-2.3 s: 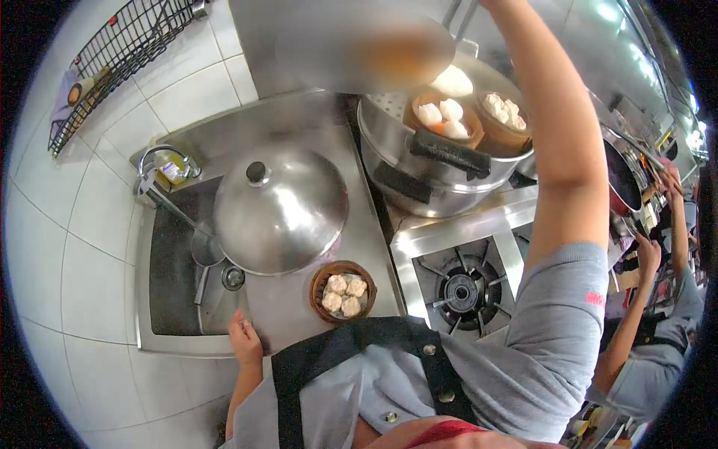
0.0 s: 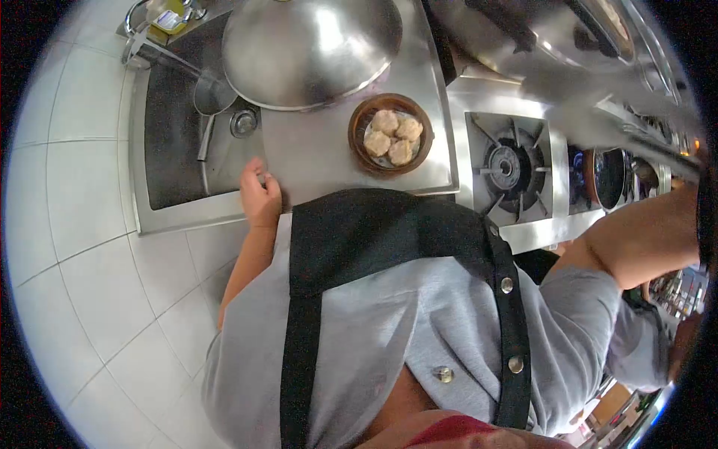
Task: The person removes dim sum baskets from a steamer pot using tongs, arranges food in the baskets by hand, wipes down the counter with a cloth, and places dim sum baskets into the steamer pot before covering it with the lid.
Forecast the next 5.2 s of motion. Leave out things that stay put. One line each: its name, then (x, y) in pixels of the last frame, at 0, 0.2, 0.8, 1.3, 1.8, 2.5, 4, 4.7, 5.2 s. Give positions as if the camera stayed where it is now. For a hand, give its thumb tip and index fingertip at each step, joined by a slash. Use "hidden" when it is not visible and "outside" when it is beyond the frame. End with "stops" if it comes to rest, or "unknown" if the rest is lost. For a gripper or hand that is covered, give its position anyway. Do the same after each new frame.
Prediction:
metal tongs with red grip: (628, 135) (580, 196) (549, 233) (549, 228) (541, 209) (549, 220) hidden hidden hidden
bamboo basket of four shumai: (390, 135) (390, 135) (390, 135) (390, 135) (390, 135) (390, 135) hidden outside outside
left hand: (267, 175)/(259, 159) (272, 174)/(266, 158) (385, 127)/(389, 107) (386, 129)/(387, 112) (351, 133)/(349, 114) (379, 155)/(389, 135) unknown

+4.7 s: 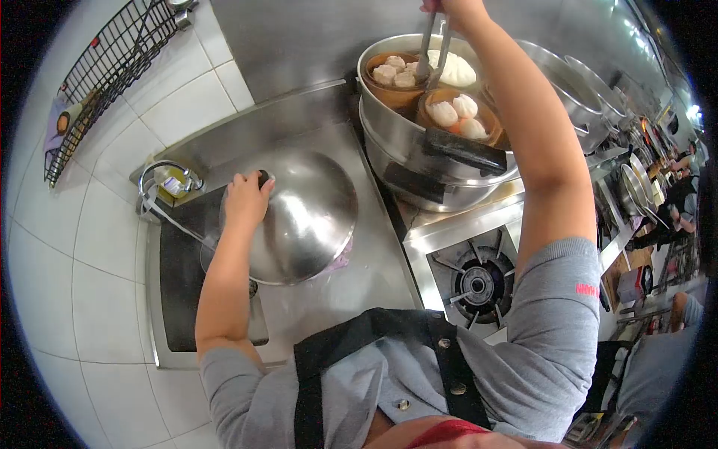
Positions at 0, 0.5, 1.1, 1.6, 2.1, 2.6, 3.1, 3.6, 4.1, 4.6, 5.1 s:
metal tongs with red grip: (436, 39) (617, 85) (601, 280) (602, 273) (599, 253) (592, 247) (585, 241) (563, 243) (427, 332) (140, 355) (71, 103)
domed steel steamer lid: (292, 216) (291, 214) (301, 230) (235, 178) (301, 55) (415, 59) (434, 80) (463, 93) (461, 72) stops
left hand: (270, 183)/(256, 172) (272, 169)/(260, 164) (269, 184)/(261, 180) (187, 87)/(180, 84) outside outside (472, 2)/outside (543, 36)/(530, 1) (399, 328)/(390, 312) (153, 363)/(163, 326) (65, 123)/(76, 106)

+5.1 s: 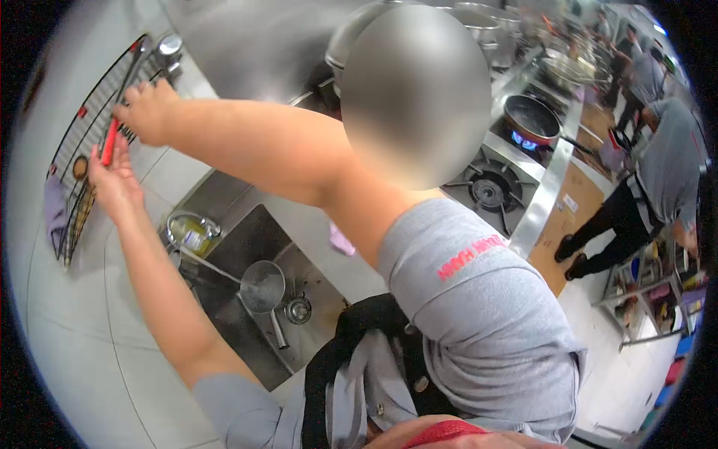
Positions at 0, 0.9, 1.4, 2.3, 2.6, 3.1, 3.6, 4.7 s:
metal tongs with red grip: (121, 103) (113, 130) stops
purple cloth: (340, 239) (340, 239) (360, 225) (284, 170) (360, 160) (424, 251) (390, 236) (393, 242)
steel water scoop with handle: (263, 287) (263, 287) (263, 287) (263, 287) (263, 287) (263, 287) (263, 287) (279, 287)
left hand: (94, 150)/(101, 138) (96, 152)/(98, 156) (370, 214)/(360, 202) (297, 160)/(288, 155) (371, 161)/(364, 151) (432, 271)/(438, 256) (407, 255)/(410, 234) (270, 390)/(266, 389)
right hand: (137, 129)/(120, 112) (444, 104)/(441, 88) (396, 75)/(417, 65) (396, 62)/(416, 58) (391, 60)/(418, 59) (396, 74)/(410, 59) (377, 105)/(375, 94) (299, 315)/(299, 314)

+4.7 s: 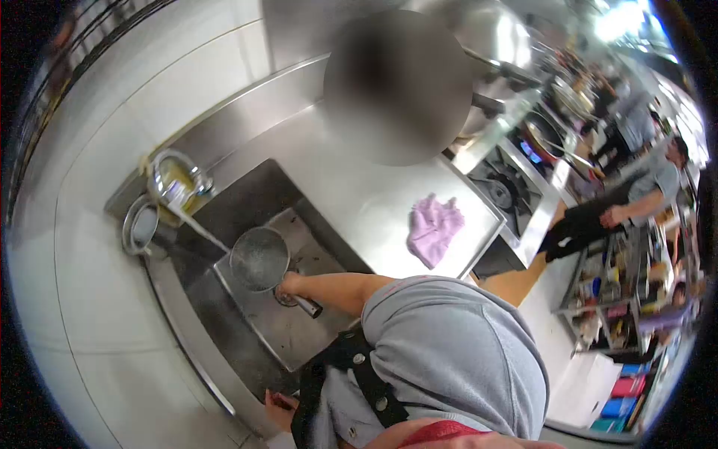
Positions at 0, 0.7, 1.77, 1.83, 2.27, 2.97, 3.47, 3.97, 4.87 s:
steel water scoop with handle: (260, 260) (293, 293) (566, 257) (575, 249) (591, 199) (595, 105) (564, 50) (537, 31) (530, 6)
left hand: (273, 392)/(265, 389) (251, 331)/(267, 321) (564, 267)/(572, 242) (571, 259)/(578, 237) (578, 196)/(588, 185) (600, 98)/(598, 89) (570, 43)/(574, 37) (537, 36)/(525, 40) (590, 145)/(575, 139)
right hand: (281, 295)/(281, 293) (353, 339)/(354, 335) (624, 297)/(616, 293) (629, 291)/(621, 287) (633, 237)/(626, 229) (623, 117)/(624, 112) (587, 56)/(592, 53) (560, 40)/(560, 34) (540, 24)/(536, 23)

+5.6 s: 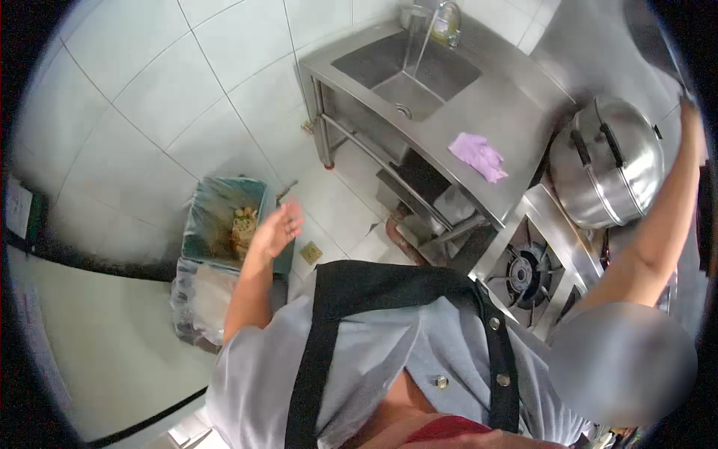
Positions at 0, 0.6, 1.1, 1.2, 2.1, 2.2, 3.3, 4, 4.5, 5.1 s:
purple cloth: (478, 156) (478, 156) (478, 156) (478, 156) (451, 170) (465, 187) (495, 164) (492, 117) (547, 220) (577, 288)
left hand: (282, 205)/(294, 204) (259, 210)/(259, 217) (301, 108)/(300, 106) (308, 96)/(308, 93) (354, 68)/(364, 62) (350, 69)/(358, 60) (498, 148)/(510, 143) (495, 119)/(497, 111) (545, 204)/(563, 198) (517, 182)/(519, 184)

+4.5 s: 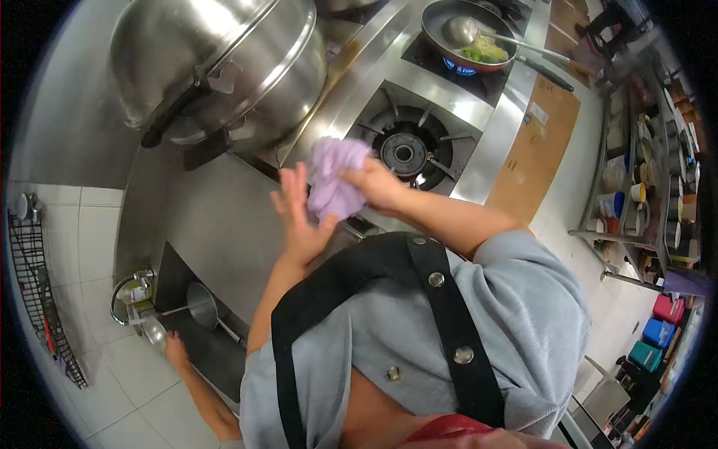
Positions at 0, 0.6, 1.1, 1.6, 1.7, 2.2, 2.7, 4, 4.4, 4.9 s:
purple cloth: (338, 177) (404, 52) (400, 73) (409, 69) (407, 78) (475, 150) (469, 177) (266, 278) (277, 281) (290, 266)
left hand: (319, 203)/(300, 172) (292, 228)/(293, 218) (309, 228)/(312, 219) (302, 254)/(305, 246) (302, 253)/(305, 244) (296, 259)/(301, 248) (294, 257)/(298, 247) (245, 334)/(240, 324) (226, 330)/(220, 326) (150, 328)/(149, 322)
right hand: (338, 172)/(329, 166) (392, 55)/(406, 40) (393, 85)/(396, 71) (405, 82)/(400, 69) (413, 92)/(402, 79) (481, 172)/(468, 155) (468, 197)/(458, 182) (290, 289)/(267, 273) (280, 297)/(264, 274) (287, 280)/(274, 257)

